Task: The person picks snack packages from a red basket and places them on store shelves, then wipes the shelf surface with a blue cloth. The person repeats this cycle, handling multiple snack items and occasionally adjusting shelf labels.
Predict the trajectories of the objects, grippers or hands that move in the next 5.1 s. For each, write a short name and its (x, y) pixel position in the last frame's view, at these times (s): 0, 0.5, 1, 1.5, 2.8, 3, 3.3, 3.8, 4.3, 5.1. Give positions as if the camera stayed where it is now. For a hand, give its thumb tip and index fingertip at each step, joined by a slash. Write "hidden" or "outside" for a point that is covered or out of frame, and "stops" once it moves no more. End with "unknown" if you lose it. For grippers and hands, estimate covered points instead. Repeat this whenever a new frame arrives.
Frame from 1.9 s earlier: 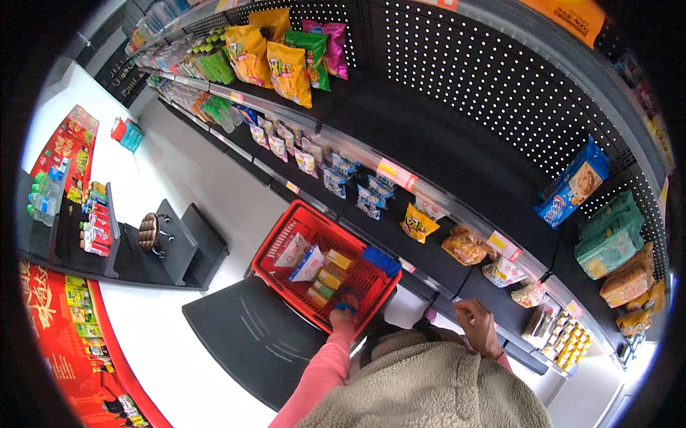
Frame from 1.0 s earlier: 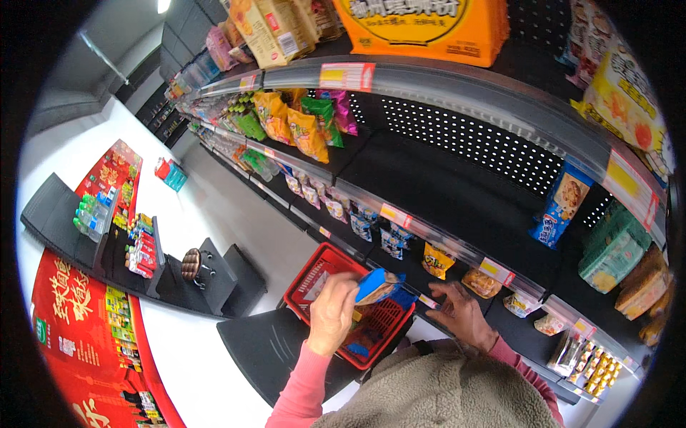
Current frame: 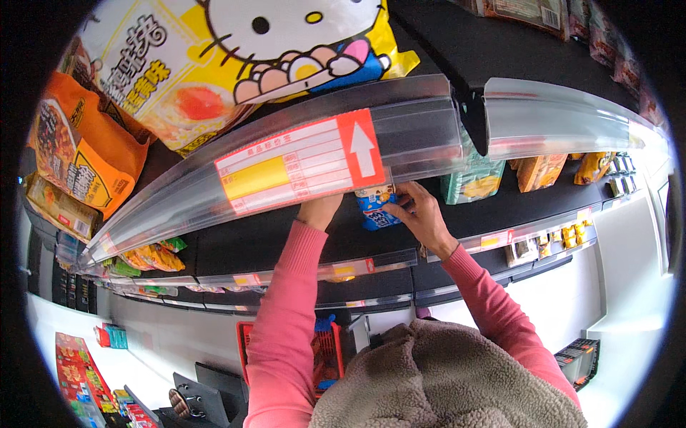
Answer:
blue cookie pack: (376, 201) (379, 210) (377, 200) (376, 188) (373, 175) stops
left hand: (344, 166)/(340, 154) (368, 217)/(346, 185) (373, 212)/(359, 187) (368, 219)/(346, 185) (338, 372)/(336, 382) (336, 373)/(335, 384) (335, 379)/(335, 383) (344, 384)/(336, 384) (332, 367)/(328, 373) (343, 367)/(343, 374)
right hand: (387, 209)/(394, 190) (388, 217)/(400, 180) (387, 214)/(398, 178) (393, 216)/(403, 177) (379, 333)/(370, 321) (377, 334)/(370, 324) (378, 333)/(372, 323) (381, 331)/(375, 321) (380, 331)/(374, 322) (401, 341)/(404, 330)

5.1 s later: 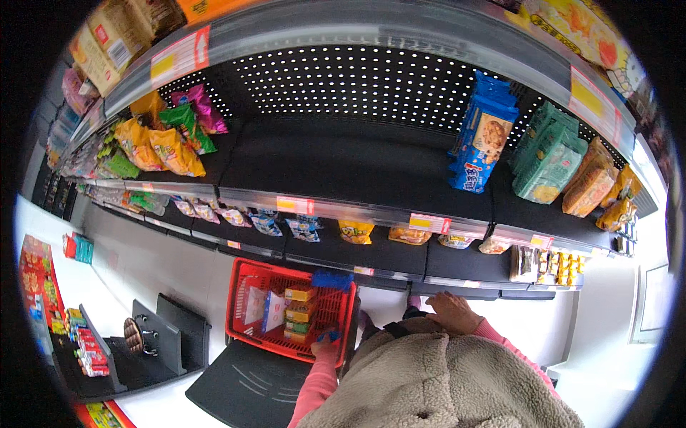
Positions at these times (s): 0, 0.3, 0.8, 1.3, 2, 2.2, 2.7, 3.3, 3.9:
blue cookie pack: (329, 333) (327, 334) (324, 334) (310, 337) (534, 200) (528, 175) (502, 169) (489, 161) (488, 160)
left hand: (331, 334)/(328, 342) (331, 334)/(329, 334) (320, 341)/(318, 340) (285, 340)/(282, 340) (464, 171)/(470, 165) (496, 144)/(498, 139) (463, 151)/(450, 122) (455, 203)/(451, 161) (459, 194)/(456, 155)
right hand: (426, 316)/(429, 306) (422, 310)/(412, 304) (428, 285)/(416, 290) (405, 291)/(398, 292) (454, 227)/(467, 192) (469, 204)/(481, 189) (470, 193)/(478, 182) (469, 205)/(483, 176) (471, 203)/(485, 172)

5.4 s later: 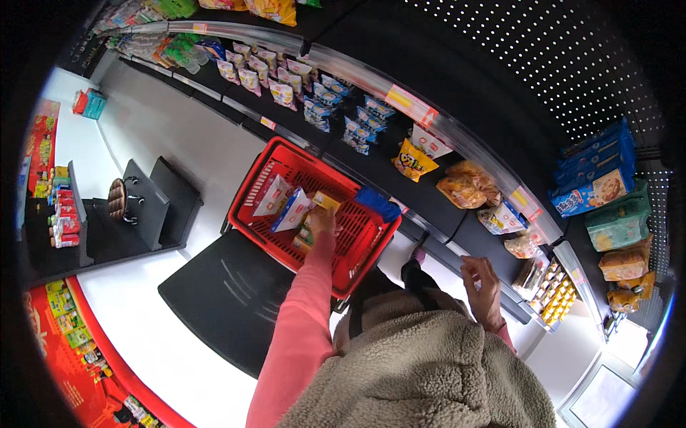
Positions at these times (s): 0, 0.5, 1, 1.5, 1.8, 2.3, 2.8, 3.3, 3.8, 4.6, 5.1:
yellow snack box: (326, 202) (324, 205) (324, 216) (454, 166) (525, 109) (520, 88) (516, 83) (537, 81) stops
left hand: (325, 209)/(321, 215) (340, 208)/(332, 206) (308, 220)/(300, 215) (411, 147)/(412, 103) (494, 99)/(489, 61) (514, 87)/(509, 62) (507, 86)/(501, 55) (491, 186)/(497, 172) (427, 285)/(430, 273) (332, 235)/(307, 217) (332, 234)/(306, 214)
right hand: (466, 270)/(465, 259) (455, 290)/(455, 278) (446, 260)/(446, 250) (464, 192)/(474, 150) (526, 135)/(529, 118) (522, 96)/(530, 93) (519, 94)/(527, 91) (503, 172)/(504, 145) (397, 264)/(384, 270) (427, 260)/(425, 265) (430, 268)/(428, 266)

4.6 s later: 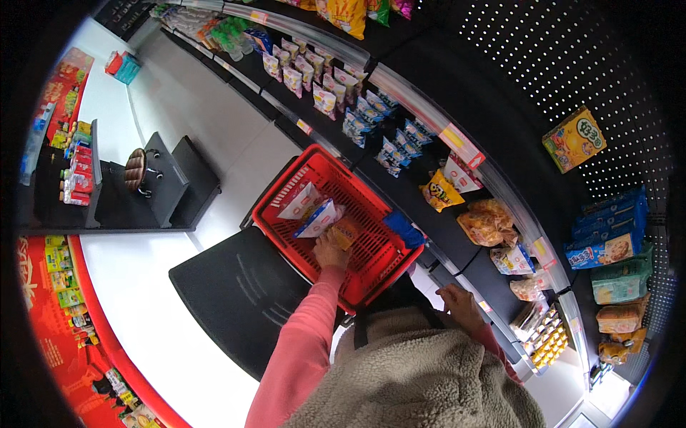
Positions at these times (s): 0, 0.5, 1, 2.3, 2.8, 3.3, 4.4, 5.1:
yellow snack box: (573, 139) (573, 139) (573, 139) (573, 139) (573, 139) (548, 145) (543, 147) (577, 139)
yellow snack box: (342, 235) (344, 232) (350, 241) (512, 215) (547, 134) (535, 112) (537, 116) (552, 109)
left hand: (350, 249)/(329, 227) (350, 248)/(328, 224) (349, 251)/(336, 220) (470, 238)/(478, 203) (501, 141)/(497, 117) (513, 90)/(512, 84) (516, 101)/(510, 86) (389, 234)/(385, 231)
right hand: (442, 290)/(438, 294) (442, 298)/(440, 296) (440, 290)/(439, 288) (497, 244)/(511, 210) (542, 183)/(554, 163) (556, 156)/(563, 151) (552, 161)/(562, 153) (503, 248)/(507, 233)

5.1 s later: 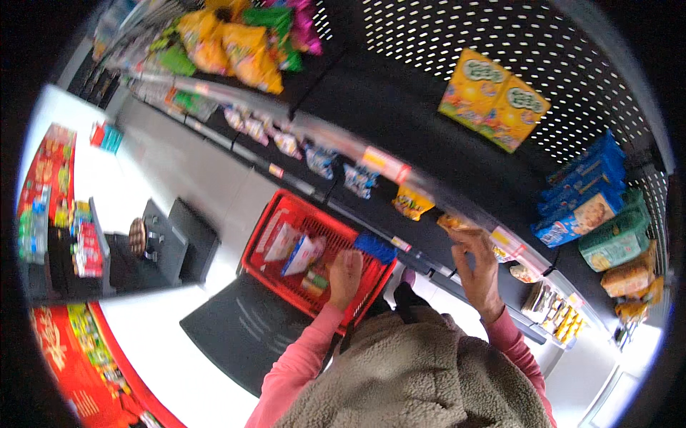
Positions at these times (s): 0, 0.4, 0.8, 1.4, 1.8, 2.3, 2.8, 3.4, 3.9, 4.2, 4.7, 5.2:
green snack box: (317, 279) (317, 279) (323, 269) (337, 278) (376, 289) (454, 263) (511, 150) (506, 133) stops
left hand: (358, 257)/(354, 255) (331, 297)/(314, 281) (335, 282)/(314, 264) (334, 294)/(317, 254) (346, 309)/(348, 238) (399, 270)/(403, 184) (477, 177)/(474, 136) (481, 153)/(475, 117) (337, 221)/(330, 209) (326, 294)/(304, 276) (326, 283)/(308, 271) (328, 298)/(313, 272)
right hand: (457, 249)/(455, 234) (411, 290)/(406, 282) (415, 298)/(412, 291) (415, 284)/(412, 274) (412, 260)/(404, 252) (455, 266)/(444, 247) (497, 172)/(507, 161) (497, 156)/(511, 148) (489, 219)/(499, 206) (421, 285)/(419, 270) (411, 302)/(406, 284) (406, 298)/(403, 282)

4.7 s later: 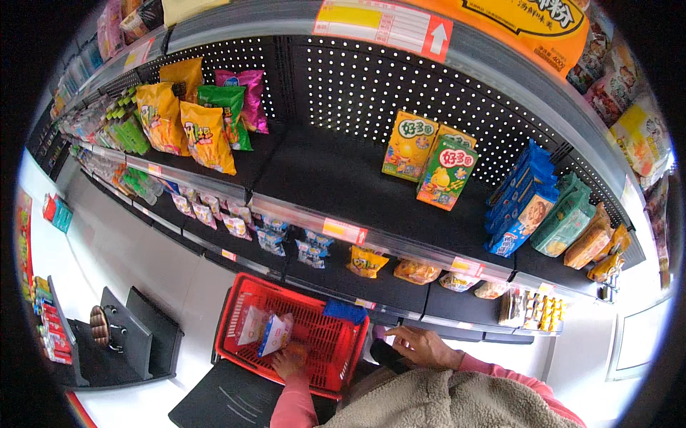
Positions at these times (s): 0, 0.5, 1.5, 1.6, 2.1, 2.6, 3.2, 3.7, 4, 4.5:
orange snack box: (294, 354) (301, 360) (411, 266) (415, 254) (397, 169) (399, 169) (402, 168) (400, 166) (405, 161) (405, 161)
left hand: (302, 357)/(281, 349) (311, 369)/(288, 348) (374, 290)/(366, 264) (379, 271)/(374, 251) (369, 170)/(370, 160) (377, 163)/(374, 150) (384, 160)/(377, 145) (384, 161)/(377, 143) (380, 171)/(365, 151) (300, 339)/(300, 330)
right hand: (396, 348)/(387, 333) (390, 346)/(383, 332) (414, 278)/(408, 256) (413, 270)/(412, 246) (453, 207)/(463, 190) (442, 199)/(455, 179) (442, 198)/(454, 179) (441, 198)/(453, 178) (450, 203)/(463, 186) (386, 328)/(382, 320)

